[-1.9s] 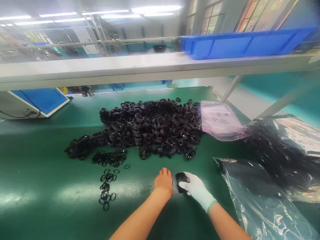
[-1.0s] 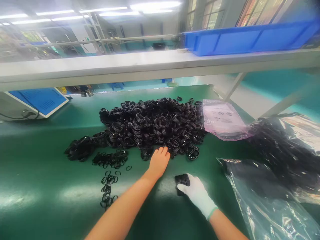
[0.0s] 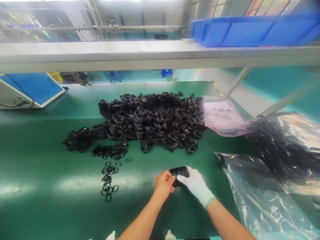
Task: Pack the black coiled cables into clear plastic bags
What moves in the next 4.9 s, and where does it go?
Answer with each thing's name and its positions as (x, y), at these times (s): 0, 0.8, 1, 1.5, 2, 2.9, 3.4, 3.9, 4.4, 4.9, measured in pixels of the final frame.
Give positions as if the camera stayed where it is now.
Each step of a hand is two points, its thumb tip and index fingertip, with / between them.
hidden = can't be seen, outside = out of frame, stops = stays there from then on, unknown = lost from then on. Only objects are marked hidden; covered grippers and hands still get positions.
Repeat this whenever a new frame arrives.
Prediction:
left hand: (175, 176)/(172, 179) (173, 189)/(172, 168) (172, 186)/(171, 168) (150, 165)/(155, 164) (164, 186)/(160, 170) (170, 191)/(169, 169) (170, 189)/(168, 169) (170, 189)/(168, 169) (169, 189)/(167, 169) (173, 189)/(170, 169)
right hand: (180, 175)/(182, 174) (177, 179)/(183, 172) (176, 179)/(183, 172) (177, 179)/(182, 172) (177, 179)/(183, 172) (172, 178)/(189, 165) (173, 175)/(187, 166) (172, 175)/(186, 166) (179, 176)/(184, 165) (179, 176)/(184, 165)

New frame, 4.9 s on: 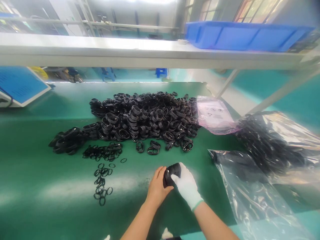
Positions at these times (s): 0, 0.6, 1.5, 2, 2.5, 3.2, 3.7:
stack of black coiled cables: (173, 174) (172, 175) (171, 175) (171, 175) (171, 176) (167, 171) (200, 185)
left hand: (170, 188)/(166, 168) (170, 191)/(167, 170) (170, 191)/(164, 169) (170, 191)/(164, 170) (168, 192)/(165, 169) (160, 183)/(162, 167) (184, 191)/(183, 172)
right hand: (175, 175)/(180, 164) (175, 175)/(181, 164) (173, 176)/(178, 166) (172, 179)/(177, 169) (171, 174)/(175, 169) (163, 180)/(181, 162) (196, 197)/(212, 179)

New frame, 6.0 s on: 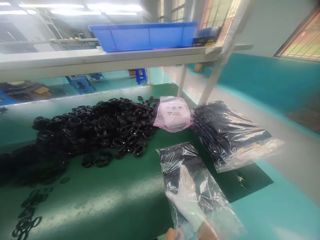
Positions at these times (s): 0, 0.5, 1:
stack of black coiled cables: (175, 181) (171, 168) (174, 169)
clear plastic bag: (190, 190) (184, 183) (185, 179)
right hand: (172, 188)/(182, 166) (163, 188)/(171, 170) (180, 172)/(180, 164)

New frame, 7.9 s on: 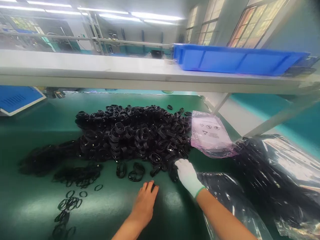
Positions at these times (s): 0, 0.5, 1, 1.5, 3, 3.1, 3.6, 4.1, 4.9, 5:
stack of black coiled cables: (174, 171) (162, 201) (154, 228) (159, 226) (169, 219) (169, 220) (166, 221) (164, 219) stops
left hand: (149, 208)/(159, 188) (162, 218)/(163, 202) (147, 238)/(148, 232) (162, 193)/(163, 183) (163, 238)/(165, 203) (154, 226)/(161, 197) outside/(163, 208) (140, 186)/(132, 178) outside/(155, 207) outside/(155, 208)
right hand: (179, 171)/(175, 168) (167, 210)/(161, 212) (160, 232)/(154, 234) (159, 239)/(159, 217) (168, 223)/(170, 205) (168, 222)/(169, 206) (168, 222)/(168, 211) (164, 225)/(168, 211) stops

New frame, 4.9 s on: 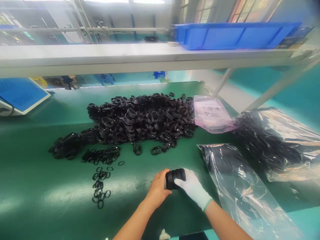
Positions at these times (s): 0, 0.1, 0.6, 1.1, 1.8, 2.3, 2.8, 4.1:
stack of black coiled cables: (175, 179) (176, 178) (176, 176) (176, 178) (172, 179) (174, 180) (175, 180) (221, 213)
left hand: (168, 192)/(169, 170) (170, 193)/(170, 171) (169, 180)/(166, 163) (159, 176)/(160, 163) (163, 192)/(166, 170) (168, 195)/(165, 172) (169, 197)/(169, 172) (197, 196)/(197, 180)
right hand: (178, 180)/(180, 173) (178, 180)/(180, 172) (173, 181)/(182, 170) (172, 181)/(184, 169) (173, 181)/(182, 171) (172, 181)/(186, 167) (179, 173)/(181, 170) (217, 224)/(235, 202)

